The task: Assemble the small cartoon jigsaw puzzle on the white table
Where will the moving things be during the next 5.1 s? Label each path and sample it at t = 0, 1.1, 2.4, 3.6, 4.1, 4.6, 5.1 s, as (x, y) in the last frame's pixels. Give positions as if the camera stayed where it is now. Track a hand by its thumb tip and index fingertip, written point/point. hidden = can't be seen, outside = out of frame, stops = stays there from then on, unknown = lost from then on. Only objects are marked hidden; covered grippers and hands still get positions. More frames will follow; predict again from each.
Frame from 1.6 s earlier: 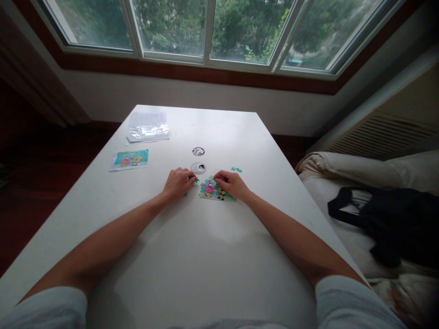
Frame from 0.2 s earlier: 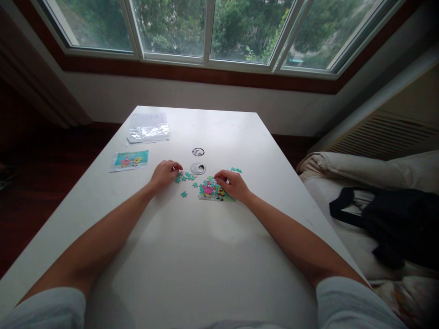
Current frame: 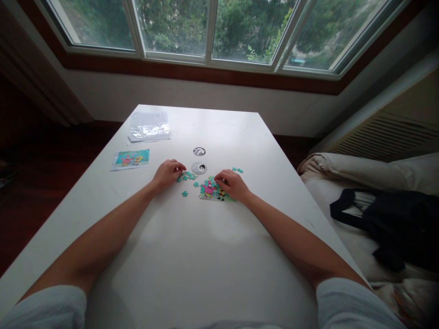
left hand: (182, 171)/(186, 171) (193, 183)/(195, 184) (192, 186)/(194, 182) (196, 192)/(195, 188) stops

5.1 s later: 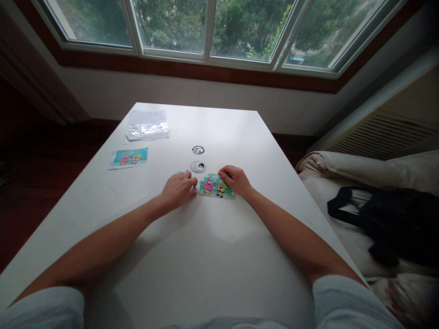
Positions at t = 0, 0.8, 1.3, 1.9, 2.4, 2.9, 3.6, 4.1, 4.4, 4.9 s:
left hand: (195, 192)/(194, 188) (195, 193)/(194, 189) (197, 194)/(198, 189) (197, 193)/(199, 191) (196, 192)/(199, 193) (196, 191)/(197, 194) (204, 195)/(211, 190) (206, 193)/(208, 192) stops
right hand: (220, 173)/(220, 176) (220, 174)/(220, 177) (220, 174)/(219, 177) (219, 174)/(219, 177) (219, 174)/(220, 177) (218, 174)/(218, 177) (246, 157)/(244, 159) (240, 171)/(237, 170) (235, 174)/(233, 172) (235, 175)/(236, 176)

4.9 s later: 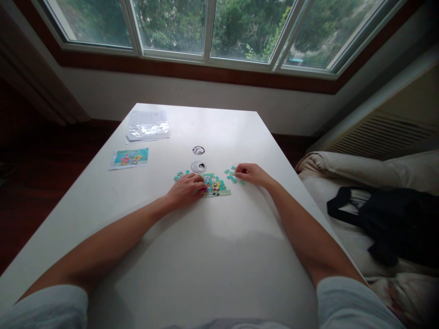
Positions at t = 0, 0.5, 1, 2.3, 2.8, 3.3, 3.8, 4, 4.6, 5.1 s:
small teal jigsaw piece: (234, 180) hidden hidden (230, 177) (228, 177) (223, 175) (223, 174) (223, 174) (217, 177) (215, 179)
left hand: (205, 190)/(207, 190) (199, 182)/(202, 181) (199, 182)/(202, 182) (200, 185)/(204, 184) (200, 185)/(204, 184) (203, 188)/(207, 185) (204, 188)/(207, 185) (206, 190)/(208, 187) (206, 193)/(212, 187) (206, 193)/(212, 188)
right hand: (235, 175)/(237, 176) (237, 179)/(237, 177) (238, 180)/(238, 178) (231, 180)/(230, 180) (231, 181)/(226, 178) (222, 173)/(223, 171) (221, 172)/(226, 172) (221, 172)/(226, 172) (218, 179)/(217, 177) (216, 182)/(216, 182)

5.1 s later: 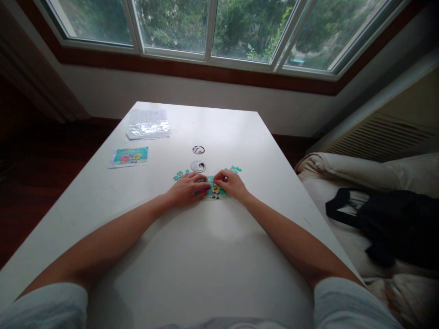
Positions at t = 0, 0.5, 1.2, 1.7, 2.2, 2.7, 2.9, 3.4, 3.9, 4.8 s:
small teal jigsaw piece: hidden hidden hidden hidden (234, 171) (234, 171) (234, 171) (234, 171) (231, 170) (217, 178)
right hand: (216, 181)/(216, 182) (215, 181)/(215, 181) (220, 181)/(217, 183) (224, 176)/(219, 177) (239, 169)/(234, 167) (235, 171)/(230, 170) (239, 172)/(236, 172) (235, 174)/(235, 173) (233, 172)/(233, 171) (219, 179)/(218, 179)

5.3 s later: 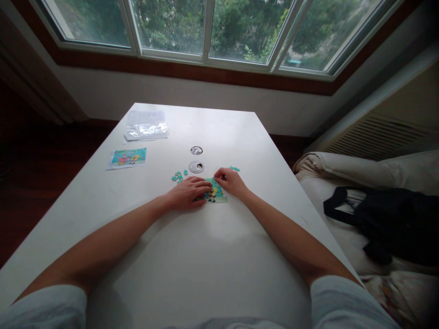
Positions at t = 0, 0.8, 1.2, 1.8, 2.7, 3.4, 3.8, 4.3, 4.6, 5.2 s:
left hand: (205, 201)/(215, 192) (206, 201)/(216, 192) (206, 202)/(216, 193) (205, 199)/(214, 190) (179, 174)/(178, 174) (185, 175)/(188, 174) (188, 176)/(190, 176) (186, 178)/(190, 172) (182, 188)/(190, 171) (183, 184)/(185, 184)
right hand: (216, 179)/(216, 179) (217, 179)/(216, 179) (216, 178)/(215, 180) (218, 175)/(217, 177) (228, 170)/(225, 170) (225, 171)/(223, 172) (224, 172)/(222, 173) (227, 170)/(225, 171) (235, 176)/(239, 178) (231, 175)/(235, 178)

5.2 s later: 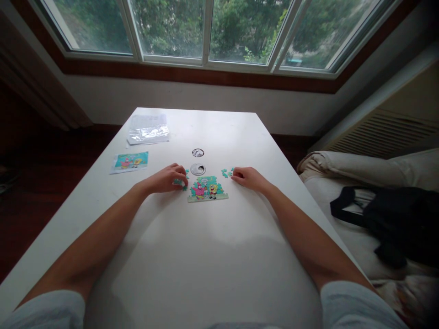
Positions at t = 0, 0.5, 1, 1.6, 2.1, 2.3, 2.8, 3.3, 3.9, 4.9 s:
left hand: (185, 187)/(187, 187) (184, 188)/(188, 189) (184, 189)/(188, 189) (191, 182)/(196, 181) (191, 185)/(196, 183) (189, 189)/(195, 188) (186, 191)/(189, 191) stops
right hand: (233, 177)/(238, 180) (233, 177)/(238, 180) (233, 177)/(238, 179) (229, 179)/(233, 181) (225, 180)/(228, 183) (217, 188)/(215, 184) (214, 197)/(210, 187) stops

